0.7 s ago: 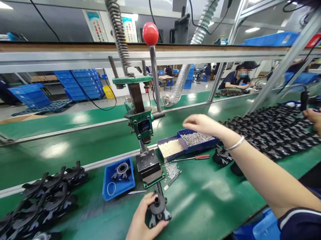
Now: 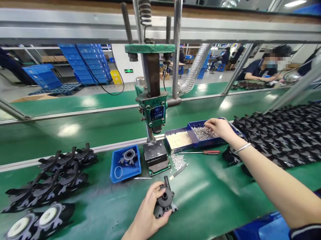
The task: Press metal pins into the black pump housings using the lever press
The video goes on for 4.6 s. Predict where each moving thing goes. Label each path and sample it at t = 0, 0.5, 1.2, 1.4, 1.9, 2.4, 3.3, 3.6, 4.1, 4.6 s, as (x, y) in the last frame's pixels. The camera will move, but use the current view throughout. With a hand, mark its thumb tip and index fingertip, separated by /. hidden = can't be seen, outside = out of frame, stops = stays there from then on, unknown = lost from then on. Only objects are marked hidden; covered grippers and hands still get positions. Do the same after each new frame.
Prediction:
black pump housing with grey bracket: (165, 198) (166, 197) (167, 199) (167, 198) (162, 203) (161, 206) (166, 199) stops
left hand: (166, 208)/(166, 190) (169, 212)/(167, 190) (171, 212)/(167, 191) (172, 212)/(168, 191) (172, 213)/(153, 181) (173, 216)/(152, 181) (171, 211)/(154, 180) (170, 210)/(155, 180) (168, 208)/(155, 180) (168, 206)/(157, 182)
right hand: (206, 123)/(206, 127) (176, 193)/(174, 195) (187, 204)/(171, 197) (184, 190)/(176, 185) (160, 198)/(156, 198) (158, 208)/(152, 208) unknown

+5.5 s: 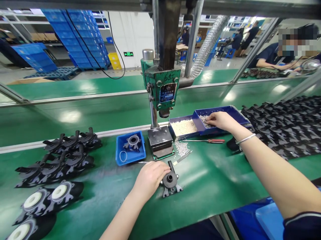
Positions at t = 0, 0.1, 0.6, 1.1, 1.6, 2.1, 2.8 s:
left hand: (168, 170)/(171, 169) (166, 172)/(170, 167) (175, 200)/(169, 170) (174, 196)/(171, 173) (174, 196)/(171, 173) (175, 196)/(171, 173) (173, 197)/(170, 173)
right hand: (206, 122)/(208, 123) (206, 121)/(208, 123) (208, 113)/(209, 113) (177, 196)/(167, 191) (182, 198)/(171, 193) (186, 192)/(176, 184) (184, 201)/(175, 190)

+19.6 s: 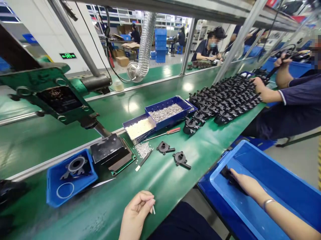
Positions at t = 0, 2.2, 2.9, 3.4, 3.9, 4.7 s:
small white pin: (153, 209) (133, 220) hidden hidden hidden (95, 239)
bunch of black pump housings: (230, 176) (187, 158) (181, 149) (182, 152) stops
left hand: (154, 199)/(153, 202) (132, 209)/(132, 212) unknown
right hand: (236, 179)/(228, 171) (179, 148)/(177, 145) (177, 146)/(175, 141) (185, 146)/(184, 141) (165, 154)/(162, 146) unknown

